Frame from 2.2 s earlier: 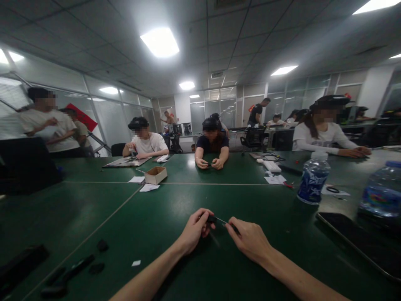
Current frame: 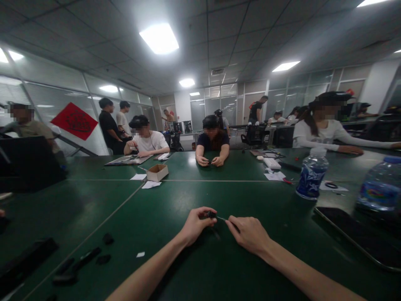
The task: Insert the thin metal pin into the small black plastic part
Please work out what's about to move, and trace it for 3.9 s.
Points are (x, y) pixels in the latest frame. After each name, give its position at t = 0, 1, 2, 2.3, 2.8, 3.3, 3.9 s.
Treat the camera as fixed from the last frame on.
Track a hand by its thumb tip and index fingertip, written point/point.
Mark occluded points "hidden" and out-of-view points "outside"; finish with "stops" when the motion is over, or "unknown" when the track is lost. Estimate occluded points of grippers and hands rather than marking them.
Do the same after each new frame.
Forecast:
thin metal pin tool with black handle: (229, 222) (228, 221) (228, 222) (230, 222) (235, 209) (229, 222) (228, 224)
left hand: (217, 220)/(217, 213) (212, 210)/(213, 204) (214, 212)/(216, 210) (214, 212)/(217, 211) (217, 215)/(219, 217) (214, 212)/(215, 208) (219, 216)/(219, 218)
right hand: (228, 221)/(230, 229) (227, 220)/(230, 228) (227, 220)/(230, 228) (227, 220)/(230, 227) (233, 208)/(234, 217) (225, 220)/(231, 227) (222, 224)/(232, 229)

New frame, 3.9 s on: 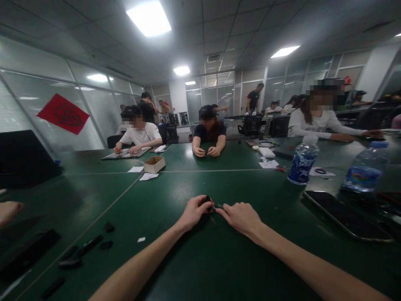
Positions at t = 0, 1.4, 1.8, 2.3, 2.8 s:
small black plastic part: (208, 203) (202, 200) (194, 200) (188, 221) hidden
thin metal pin tool with black handle: (222, 210) (233, 193) (238, 187) (235, 188) (234, 189)
small flat black cover: hidden (216, 226) (212, 251) stops
left hand: (214, 202)/(214, 205) (206, 196)/(207, 198) (196, 197)/(194, 191) (201, 223)/(195, 228) (206, 253)/(210, 244)
right hand: (217, 210)/(226, 214) (229, 190)/(235, 204) (237, 184)/(240, 201) (234, 185)/(238, 202) (231, 187)/(235, 202)

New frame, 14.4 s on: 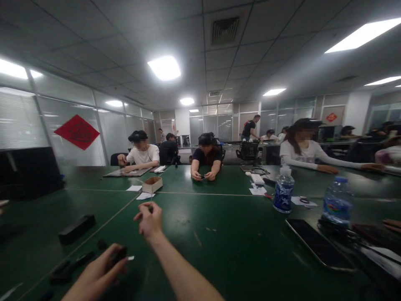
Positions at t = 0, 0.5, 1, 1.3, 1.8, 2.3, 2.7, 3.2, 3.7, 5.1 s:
thin metal pin tool with black handle: hidden (208, 221) (208, 227) (208, 229) (208, 230) (209, 229) (208, 228) (216, 216) (208, 228) (208, 226)

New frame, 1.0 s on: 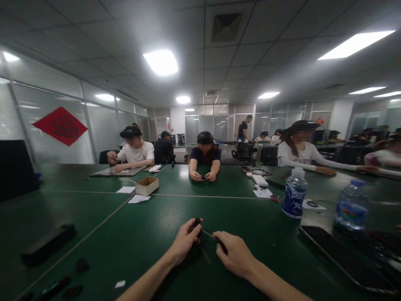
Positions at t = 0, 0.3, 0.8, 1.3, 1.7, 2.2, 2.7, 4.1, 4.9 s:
small black plastic part: (197, 226) (197, 226) (198, 224) (199, 226) (198, 226) (203, 233) (198, 227) (197, 224) (200, 229)
thin metal pin tool with black handle: (217, 239) (216, 242) (217, 243) (217, 242) (217, 240) (226, 225) (216, 241) (216, 238) (219, 234)
left hand: (202, 224)/(203, 220) (201, 224)/(202, 218) (199, 223)/(202, 219) (201, 224)/(202, 219) (201, 223)/(203, 222) (206, 231)/(207, 231) (199, 222)/(202, 221) (198, 222)/(200, 216) (200, 224)/(203, 221)
right hand: (218, 244)/(212, 241) (217, 245)/(213, 243) (216, 245)/(212, 244) (217, 244)/(213, 243) (216, 242)/(213, 241) (223, 228)/(218, 230) (215, 243)/(212, 245) (219, 243)/(212, 239) (218, 238)/(214, 234)

